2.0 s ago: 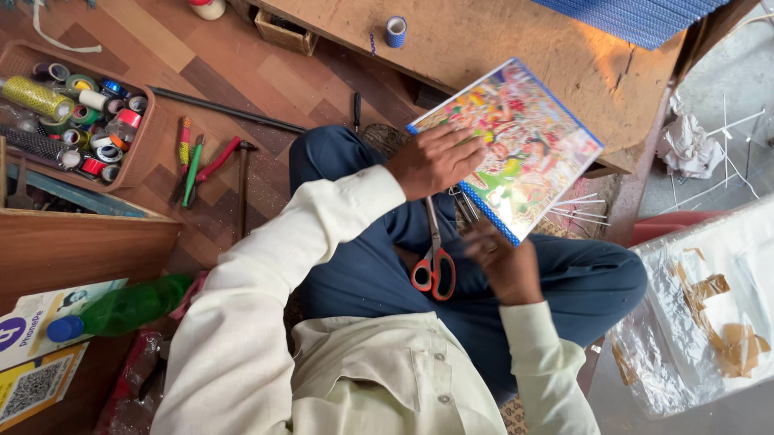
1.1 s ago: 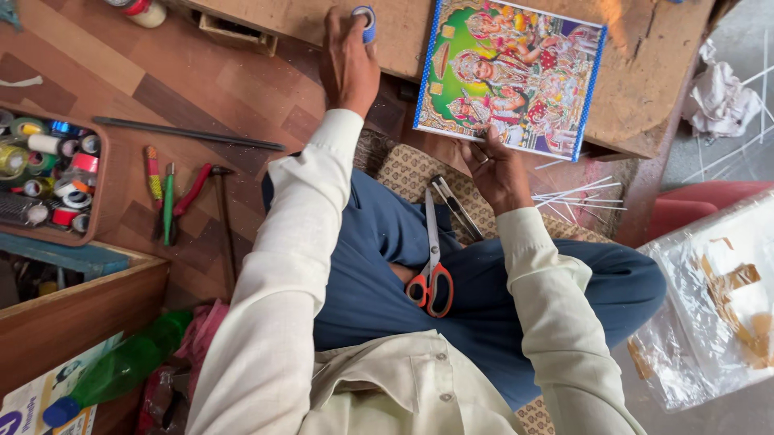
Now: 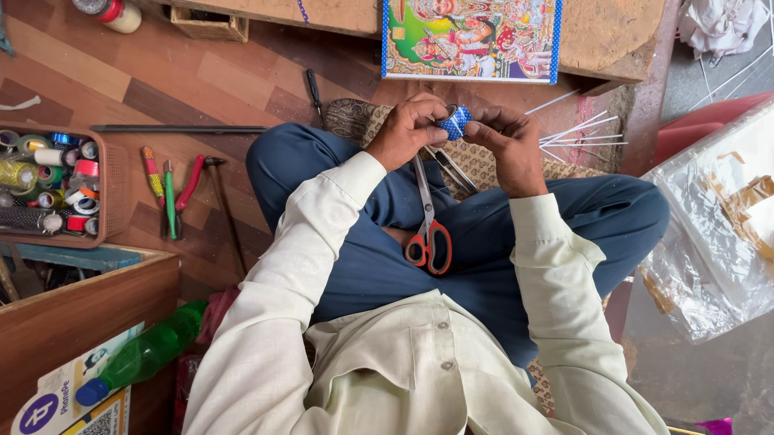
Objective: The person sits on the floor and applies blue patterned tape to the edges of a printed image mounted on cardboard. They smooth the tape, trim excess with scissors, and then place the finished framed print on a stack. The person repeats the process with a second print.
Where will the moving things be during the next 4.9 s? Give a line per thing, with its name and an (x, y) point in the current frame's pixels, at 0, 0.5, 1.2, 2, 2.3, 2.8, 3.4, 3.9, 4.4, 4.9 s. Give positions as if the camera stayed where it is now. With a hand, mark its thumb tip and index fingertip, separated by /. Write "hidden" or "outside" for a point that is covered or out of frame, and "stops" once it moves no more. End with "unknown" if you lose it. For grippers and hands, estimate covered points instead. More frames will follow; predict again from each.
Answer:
colorful deity print on cardboard: (472, 24) (472, 24) (472, 24) (472, 32) (471, 33) (469, 39) (472, 49) (473, 52) (472, 47) (468, 40)
roll of blue patterned tape: (453, 122) (454, 120) (358, 91) (361, 87) (360, 86) (362, 86) (366, 84) (366, 83) (369, 91) (368, 92)
left hand: (444, 135)/(446, 122) (463, 136)/(449, 131) (383, 92)/(360, 80) (382, 90)/(377, 85) (383, 89)/(376, 85) (385, 90)/(377, 84) (388, 86)/(376, 85) (387, 87)/(377, 86) (382, 82)/(379, 84) (379, 78)/(376, 85)
right hand: (471, 126)/(472, 117) (467, 118)/(469, 121) (558, 95)/(558, 105) (559, 94)/(556, 104) (559, 92)/(556, 102) (559, 91)/(559, 105) (560, 88)/(561, 87) (560, 88)/(560, 88) (561, 85)/(561, 81) (572, 91)/(560, 90)

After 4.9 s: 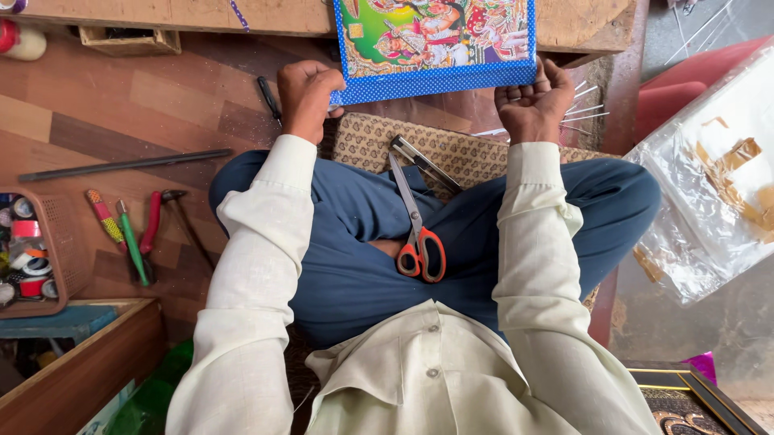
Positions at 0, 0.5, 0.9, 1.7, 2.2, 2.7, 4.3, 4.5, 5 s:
colorful deity print on cardboard: (435, 30) (443, 26) (440, 23) (462, 28) (462, 28) (462, 28) (462, 28) (459, 9) (496, 25)
roll of blue patterned tape: (331, 99) (341, 102) (342, 101) (373, 104) (373, 95) (374, 98) hidden outside outside
orange-handled scissors: (417, 232) (417, 232) (417, 232) (418, 225) (411, 219) (405, 164) (415, 224) stops
left hand: (340, 78)/(339, 86) (354, 78)/(355, 85) (359, 76)/(361, 80) (390, 71)/(390, 78) (393, 72)/(391, 73) (387, 74)/(385, 78) outside (385, 39)/(381, 44) (386, 25)/(369, 32)
right hand: (549, 64)/(536, 65) (539, 42)/(530, 51) (404, 64)/(430, 60) (413, 252)/(427, 232) (424, 223)/(397, 222) (401, 175)/(397, 167) (437, 173)/(445, 150) (495, 44)/(474, 44) (513, 52)/(526, 38)

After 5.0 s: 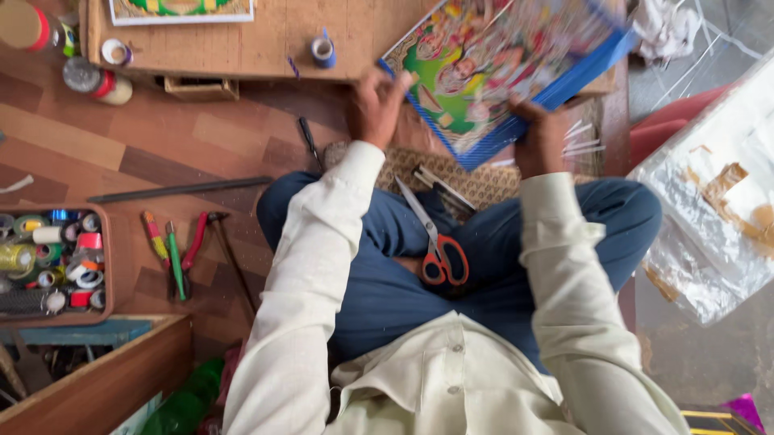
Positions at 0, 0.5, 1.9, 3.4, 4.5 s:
colorful deity print on cardboard: (502, 66) (454, 114) (467, 116) (448, 116) (469, 110)
left hand: (410, 75)/(395, 81) (396, 98)/(381, 77) (382, 80)/(382, 88) (397, 67)/(385, 95) (417, 93)/(411, 70)
right hand: (516, 93)/(526, 82) (485, 109)/(477, 100) (556, 96)/(554, 101) (472, 84)/(487, 88) (461, 76)/(480, 83)

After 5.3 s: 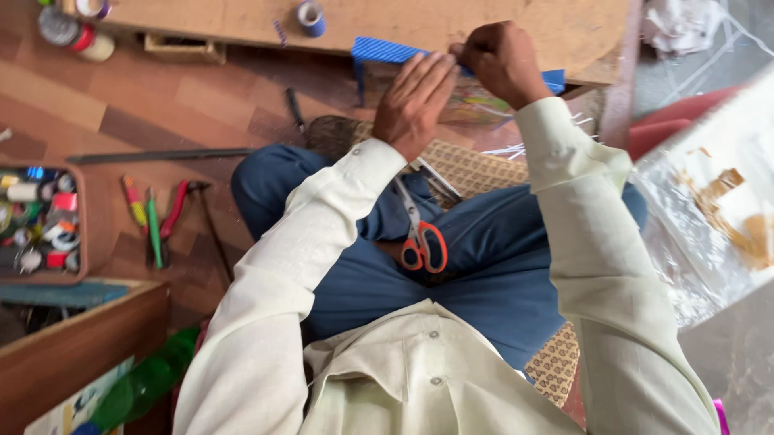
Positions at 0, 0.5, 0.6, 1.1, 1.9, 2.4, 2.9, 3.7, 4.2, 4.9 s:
colorful deity print on cardboard: (460, 89) (461, 91) (461, 92) (459, 96) (450, 92) (451, 86) (484, 68) (449, 43) (453, 21) (451, 22)
left hand: (433, 91)/(452, 67) (429, 93)/(456, 66) (428, 93)/(454, 67) (426, 74)/(442, 66) (384, 70)/(374, 59) (371, 58)/(360, 37) outside (371, 84)/(372, 85) (364, 69)/(351, 73) (326, 25)/(315, 14)
right hand: (458, 48)/(472, 55) (556, 75)/(549, 83) (557, 71)/(551, 82) (561, 75)/(568, 76) (529, 94)/(536, 87) (528, 90)/(538, 80) (577, 71)/(583, 57) (534, 55)/(513, 60) (513, 78)/(511, 72) (495, 62)/(479, 81)

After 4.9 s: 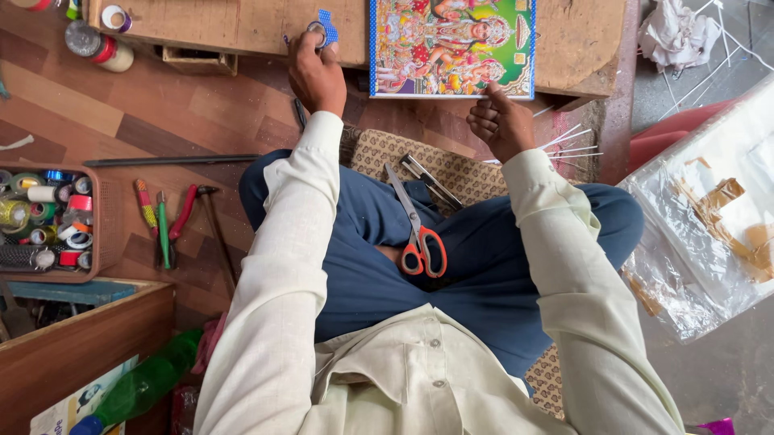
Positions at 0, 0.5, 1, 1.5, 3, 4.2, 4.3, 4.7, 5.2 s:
colorful deity print on cardboard: (452, 36) (454, 35) (456, 42) (463, 41) (453, 47) (453, 47) (453, 47) (453, 58) (453, 59)
roll of blue patterned tape: (319, 33) (388, 57) (400, 2) (396, 1) (447, 134) (354, 118) (352, 116) (353, 106) (354, 104)
left hand: (332, 39)/(322, 29) (394, 62)/(381, 56) (404, 9)/outside (404, 10)/outside (439, 147)/(440, 134) (380, 125)/(349, 128) (379, 120)/(348, 122) (373, 107)/(366, 106) (376, 105)/(368, 106)
right hand: (495, 74)/(480, 93) (455, 96)/(456, 93) (424, 46)/outside (493, 40)/outside (474, 134)/(466, 123) (535, 106)/(534, 115) stops

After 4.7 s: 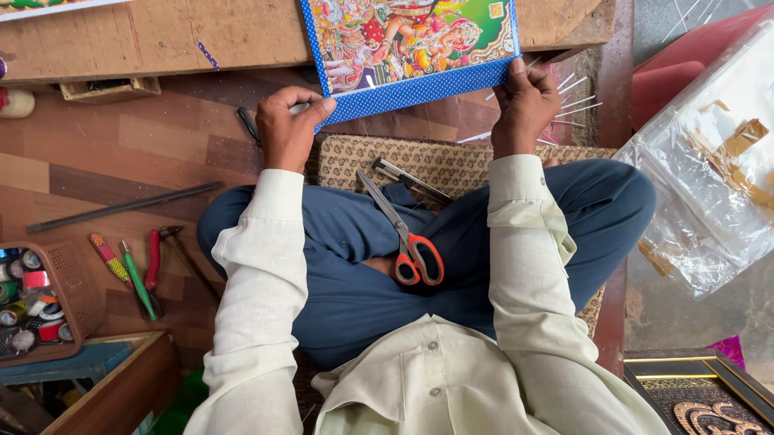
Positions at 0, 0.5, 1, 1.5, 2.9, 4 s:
colorful deity print on cardboard: (411, 36) (412, 37) (415, 40) (419, 42) (418, 42) (434, 15)
roll of blue patterned tape: (305, 111) (305, 110) (310, 110) (317, 107) (322, 113) (354, 103)
left hand: (330, 103)/(322, 103) (332, 101)/(324, 103) (335, 103)/(325, 101) (337, 96)/(329, 99) (334, 96)/(329, 98) (360, 83)/(357, 83)
right hand: (521, 61)/(519, 70) (524, 58)/(520, 67) (523, 53)/(525, 69) (527, 50)/(529, 69) (521, 46)/(532, 47) (398, 215)/(405, 195)

